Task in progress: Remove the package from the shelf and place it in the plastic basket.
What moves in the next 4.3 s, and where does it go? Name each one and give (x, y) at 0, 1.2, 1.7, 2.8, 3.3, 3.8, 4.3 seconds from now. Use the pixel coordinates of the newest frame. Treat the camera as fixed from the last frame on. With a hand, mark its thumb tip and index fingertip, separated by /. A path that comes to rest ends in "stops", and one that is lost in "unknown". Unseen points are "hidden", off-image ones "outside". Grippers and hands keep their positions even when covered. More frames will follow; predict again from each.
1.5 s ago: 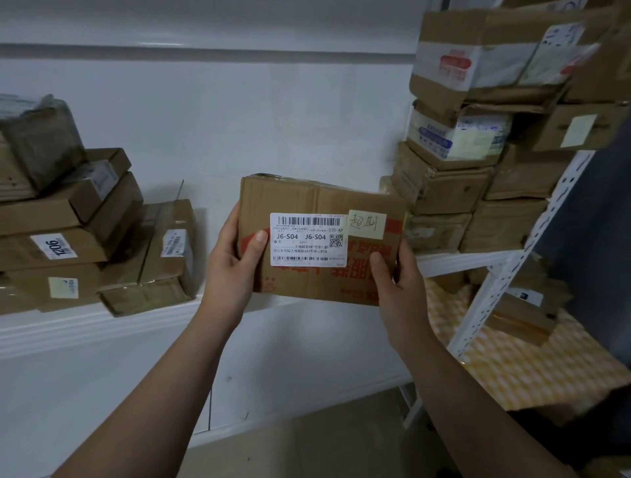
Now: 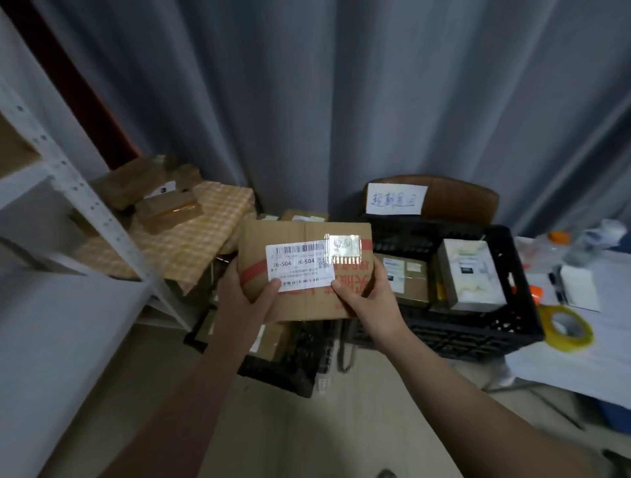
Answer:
cardboard box with red print: (306, 269) (397, 303) (396, 303) (389, 313) (390, 311) (393, 303) (393, 303)
left hand: (277, 278)/(241, 253) (380, 300)/(359, 283) (379, 299)/(366, 284) (372, 314)/(381, 290) (376, 313)/(378, 297) (388, 251)/(384, 234) (284, 190)/(261, 164)
right hand: (332, 282)/(359, 253) (421, 303)/(425, 297) (418, 301)/(417, 297) (413, 324)/(413, 306) (416, 311)/(412, 293) (423, 252)/(414, 241) (313, 179)/(296, 157)

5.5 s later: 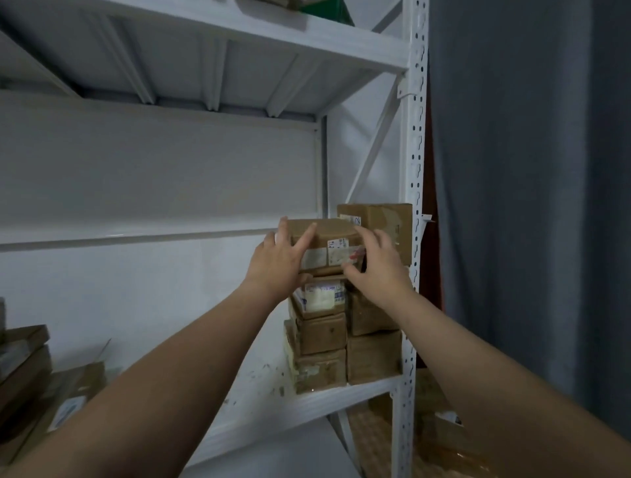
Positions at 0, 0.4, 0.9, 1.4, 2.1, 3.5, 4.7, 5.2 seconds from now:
worn cardboard box with white and red tape: (323, 246) (324, 234) (303, 201) (263, 197) (271, 210) (135, 291) (120, 389) (128, 383)
left hand: (311, 273)/(310, 218) (306, 258)/(308, 233) (290, 225)/(270, 215) (272, 238)/(218, 183) (263, 253)/(243, 208) (104, 314)/(75, 294) (116, 393)/(109, 376) (221, 336)/(221, 315)
right hand: (344, 260)/(355, 222) (340, 256)/(349, 231) (331, 233)/(355, 219) (297, 202)/(313, 184) (301, 209)/(316, 198) (159, 284)/(184, 282) (138, 395)/(156, 360) (259, 320)/(263, 306)

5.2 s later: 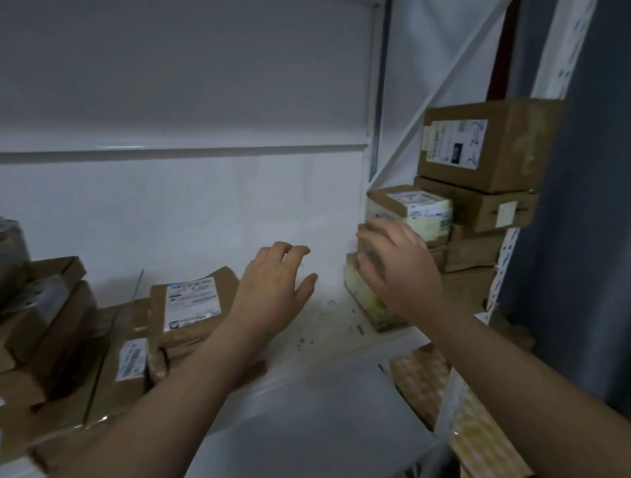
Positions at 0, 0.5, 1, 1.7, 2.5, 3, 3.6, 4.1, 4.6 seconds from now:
small box with white and blue tape marked 2-3-3: (412, 212) (411, 216) (416, 191) (281, 244) (116, 325) (121, 322) (99, 340) stops
small plain brown box with white label: (437, 256) (437, 256) (437, 256) (437, 256) (437, 256) (437, 256) (437, 256) (405, 246) (389, 239)
left hand: (313, 273)/(305, 247) (414, 204)/(394, 189) (400, 212)/(402, 185) (321, 307)/(301, 243) (88, 369)/(117, 315) (151, 331)/(132, 318) (315, 263)/(315, 237) (430, 264)/(409, 242) (372, 237)/(354, 250)
right hand: (364, 254)/(363, 237) (437, 215)/(453, 189) (457, 213)/(460, 189) (325, 243)/(328, 221) (213, 325)/(217, 313) (209, 328)/(215, 311) (359, 262)/(357, 250) (451, 268)/(444, 252) (434, 249)/(434, 231)

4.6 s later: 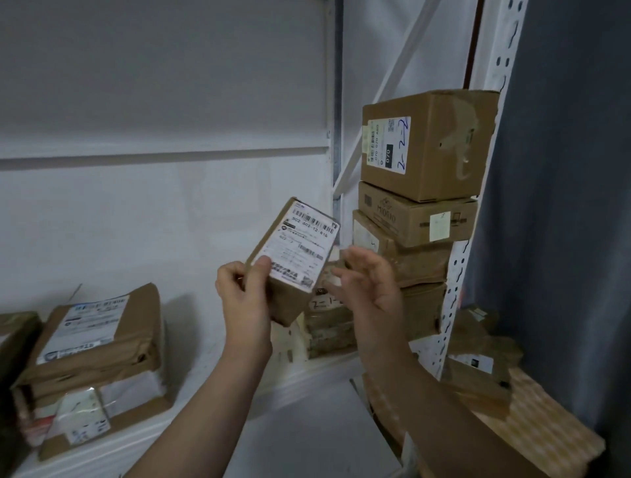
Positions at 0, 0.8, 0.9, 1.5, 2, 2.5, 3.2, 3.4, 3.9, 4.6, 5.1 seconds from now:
small plain brown box with white label: (294, 258) (213, 265) (199, 263) outside (36, 306) (20, 304) (31, 316) stops
taped box marked 2-1-8: (328, 327) (328, 327) (328, 327) (328, 327) (328, 327) (328, 327) (328, 327) (326, 307) (299, 304) (272, 330) (233, 334)
left hand: (264, 258)/(253, 272) (167, 323)/(169, 274) (145, 318)/(150, 272) outside outside (15, 303)/(14, 282) (284, 325)/(269, 310) (309, 297)/(289, 305) (276, 342)/(274, 321) (254, 396)/(231, 355) (239, 385)/(187, 345)
right hand: (338, 272)/(342, 249) (220, 286)/(237, 233) (205, 280)/(222, 234) outside (26, 303)/(38, 273) (73, 293)/(86, 256) (327, 333)/(327, 311) (357, 331)/(361, 307) (340, 332)/(338, 320) (305, 369)/(312, 330) (260, 375)/(268, 325)

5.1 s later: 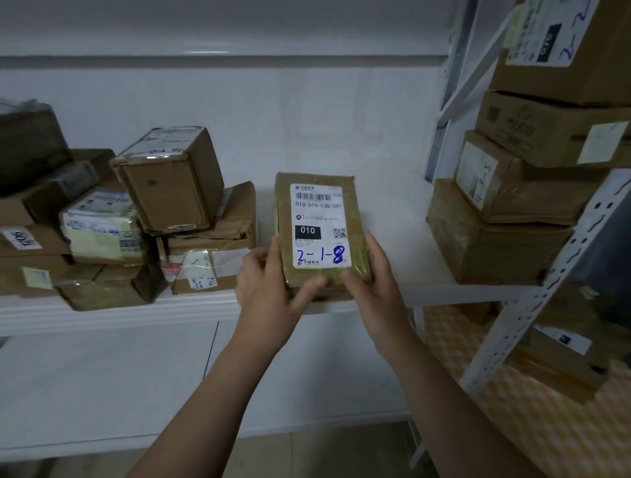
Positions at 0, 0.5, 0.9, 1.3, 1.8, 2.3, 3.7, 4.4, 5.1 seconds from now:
taped box marked 2-1-8: (320, 233) (295, 227) (297, 228) (285, 205) stops
cardboard box marked 2-2-2: (562, 47) (562, 47) (562, 47) (562, 47) outside outside outside hidden hidden
left hand: (324, 272)/(282, 231) (278, 254)/(272, 250) (297, 231)/(291, 220) (388, 145)/(391, 118) (553, 69)/(554, 26) (580, 4)/outside outside outside unknown
right hand: (342, 270)/(356, 229) (311, 242)/(312, 226) (339, 223)/(340, 211) (496, 109)/(511, 77) outside outside outside unknown

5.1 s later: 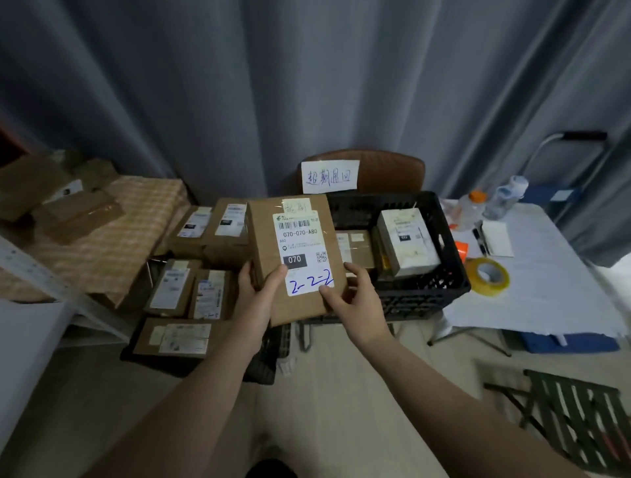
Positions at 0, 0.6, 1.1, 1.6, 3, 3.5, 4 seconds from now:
cardboard box marked 2-2-2: (298, 258) (333, 225) (336, 220) (335, 219) (283, 217) hidden hidden
left hand: (287, 265)/(261, 254) (317, 240)/(317, 246) (334, 253)/(309, 241) (326, 256)/(323, 233) outside outside outside
right hand: (321, 287)/(340, 264) (336, 250)/(353, 229) (355, 238)/(352, 222) (351, 239)/(355, 233) (53, 253)/(46, 241) outside outside

